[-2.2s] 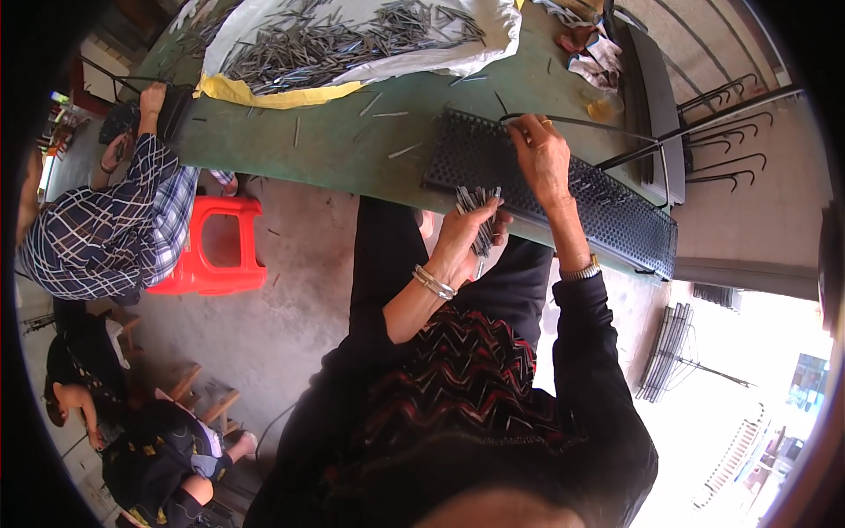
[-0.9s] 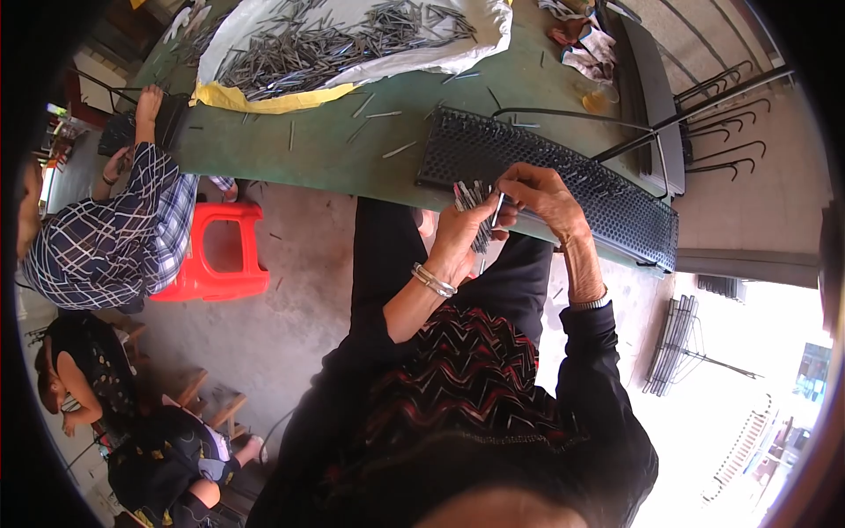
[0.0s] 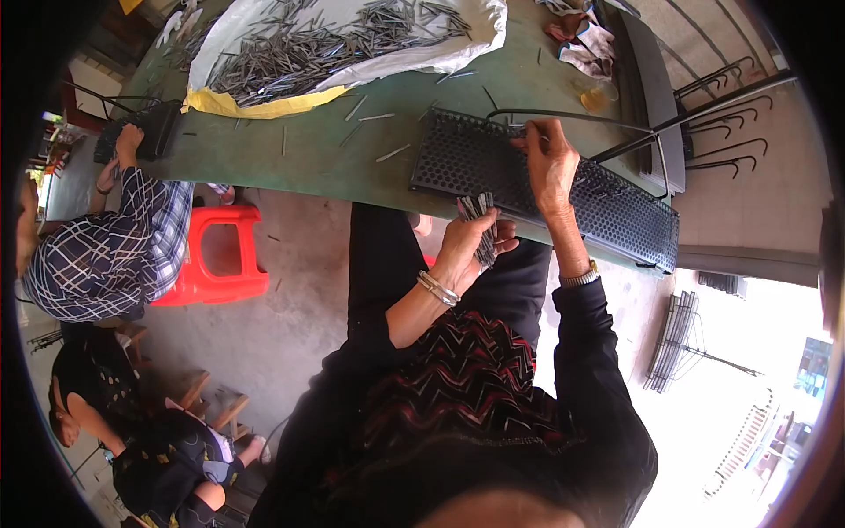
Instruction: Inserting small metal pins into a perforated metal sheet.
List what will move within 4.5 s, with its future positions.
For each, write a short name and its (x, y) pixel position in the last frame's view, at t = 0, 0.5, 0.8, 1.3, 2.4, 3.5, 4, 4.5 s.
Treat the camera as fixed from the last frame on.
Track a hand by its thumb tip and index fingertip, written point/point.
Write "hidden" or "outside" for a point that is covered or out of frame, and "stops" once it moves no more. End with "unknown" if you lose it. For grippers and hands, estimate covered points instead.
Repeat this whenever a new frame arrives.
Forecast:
left hand: (495, 208)/(498, 212) (501, 208)/(504, 209) (497, 204)/(500, 208) (496, 203)/(496, 205) (500, 203)/(506, 202) (505, 207)/(513, 207) (509, 205)/(516, 206) (516, 205)/(520, 210)
right hand: (530, 128)/(533, 129) (530, 131)/(533, 130) (516, 134)/(520, 132) (517, 136)/(519, 128) (513, 189)/(510, 193) (541, 136)/(542, 134) (531, 145)/(531, 134) (522, 194)/(518, 194)

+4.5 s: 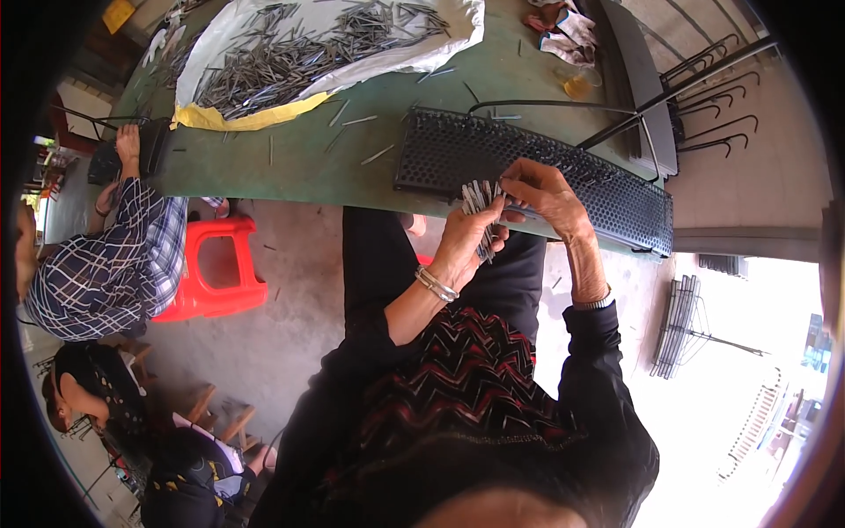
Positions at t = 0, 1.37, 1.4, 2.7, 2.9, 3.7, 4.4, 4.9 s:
small metal pin: hidden hidden hidden (513, 199) (532, 153) hidden hidden hidden
small metal pin: hidden hidden hidden hidden hidden (507, 194) (537, 166) hidden
right hand: (506, 185)/(503, 185) (536, 133)/(538, 136) (536, 133)/(538, 136) (520, 189)/(517, 186) (551, 148)/(553, 147) (519, 183)/(519, 179) (552, 157)/(553, 158) (549, 146)/(554, 148)

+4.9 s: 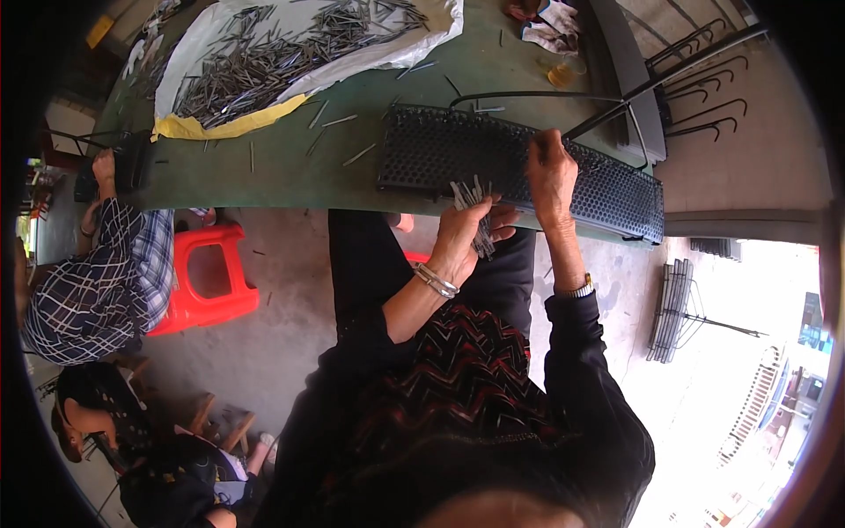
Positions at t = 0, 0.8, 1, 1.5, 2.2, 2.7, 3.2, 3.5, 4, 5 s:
bundle of metal pins: (475, 213) (444, 215) (435, 215) (422, 212) (410, 206) (406, 204) (410, 205) stops
small metal pin: hidden hidden (456, 192) (418, 115) hidden hidden hidden hidden hidden hidden
left hand: (489, 197)/(498, 196) (464, 202)/(471, 197) (454, 201)/(463, 196) (426, 192)/(440, 193) (417, 191)/(431, 191) (413, 187)/(430, 186) (416, 186)/(435, 186) (424, 191)/(442, 193) (423, 184)/(440, 185) (423, 184)/(439, 183)
right hand: (535, 138)/(540, 139) (471, 180)/(468, 181) (462, 178)/(461, 182) (431, 102)/(433, 102) (414, 113)/(413, 106) (409, 112)/(411, 103) (419, 155)/(420, 153) (425, 162)/(424, 166) (442, 101)/(442, 100) (431, 122)/(432, 113)

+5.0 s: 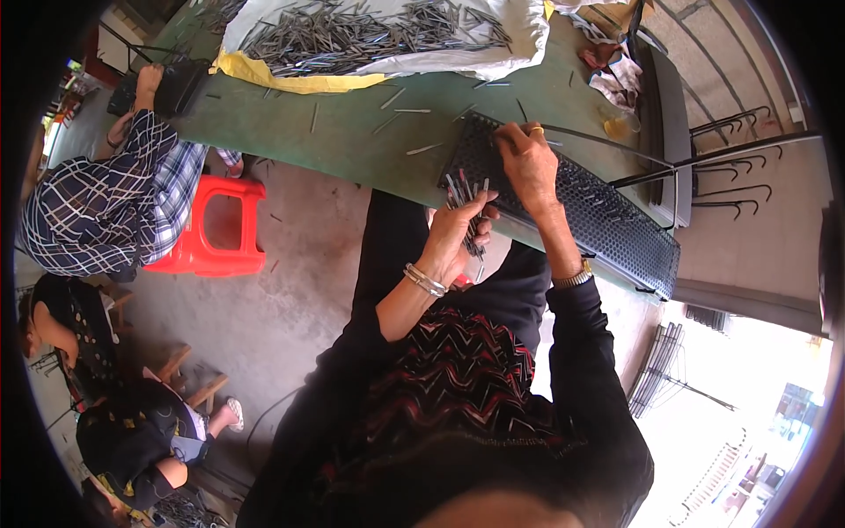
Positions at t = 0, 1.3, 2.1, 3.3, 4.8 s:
bundle of metal pins: (467, 209) (471, 209) (471, 209) (481, 224) (477, 219)
left hand: (483, 192)/(495, 196) (491, 192)/(501, 195) (488, 191)/(494, 193) (494, 205)/(504, 214) (492, 201)/(503, 205)
right hand: (501, 138)/(503, 131) (505, 165)/(506, 155) (497, 131)/(501, 125) (527, 129)/(526, 126) (499, 136)/(500, 122)

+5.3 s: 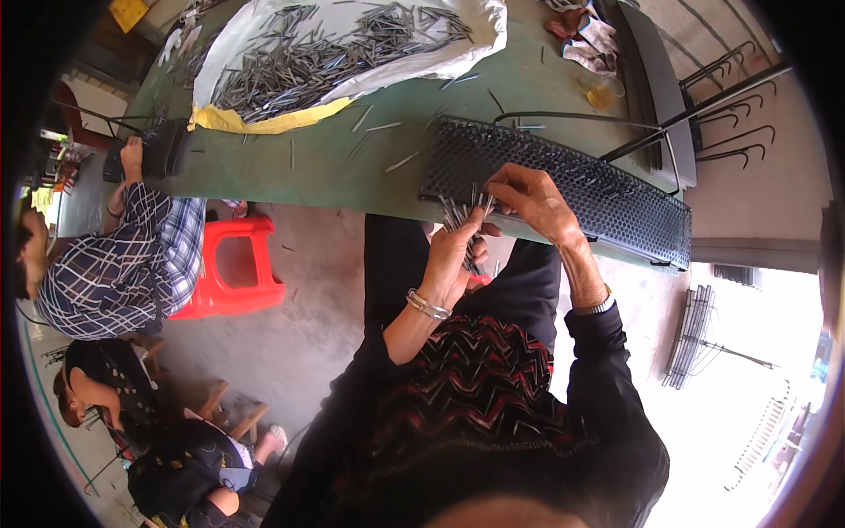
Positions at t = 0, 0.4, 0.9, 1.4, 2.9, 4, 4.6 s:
right hand: (492, 188)/(490, 190) (484, 150)/(488, 145) (476, 144)/(485, 138) (479, 144)/(489, 138) (497, 129)/(505, 127) (496, 184)/(497, 184) (493, 136)/(498, 131)

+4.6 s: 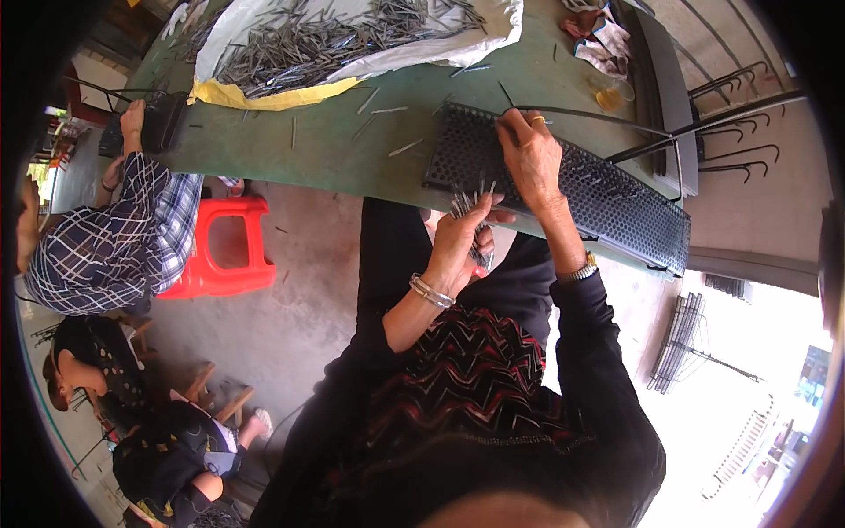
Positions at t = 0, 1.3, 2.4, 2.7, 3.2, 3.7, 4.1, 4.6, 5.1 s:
bundle of metal pins: (474, 222) (483, 215) (492, 219) (499, 221) (495, 225) (497, 216) (503, 216) (504, 221) (494, 216)
small metal pin: hidden hidden hidden hidden hidden hidden hidden (516, 203) (540, 152)
left hand: (488, 197)/(500, 199) (505, 195)/(516, 203) (521, 205)/(530, 217) (525, 212)/(534, 223) (518, 195)/(530, 212) (522, 198)/(529, 220) (529, 207)/(534, 225) (531, 209)/(534, 229) (516, 196)/(523, 212)
right hand: (502, 127)/(508, 122) (510, 149)/(511, 143) (513, 139)/(515, 132) (516, 187)/(510, 187) (557, 138)/(552, 141) (523, 129)/(526, 126) (519, 133)/(523, 127) (525, 186)/(522, 184) (565, 143)/(561, 140)

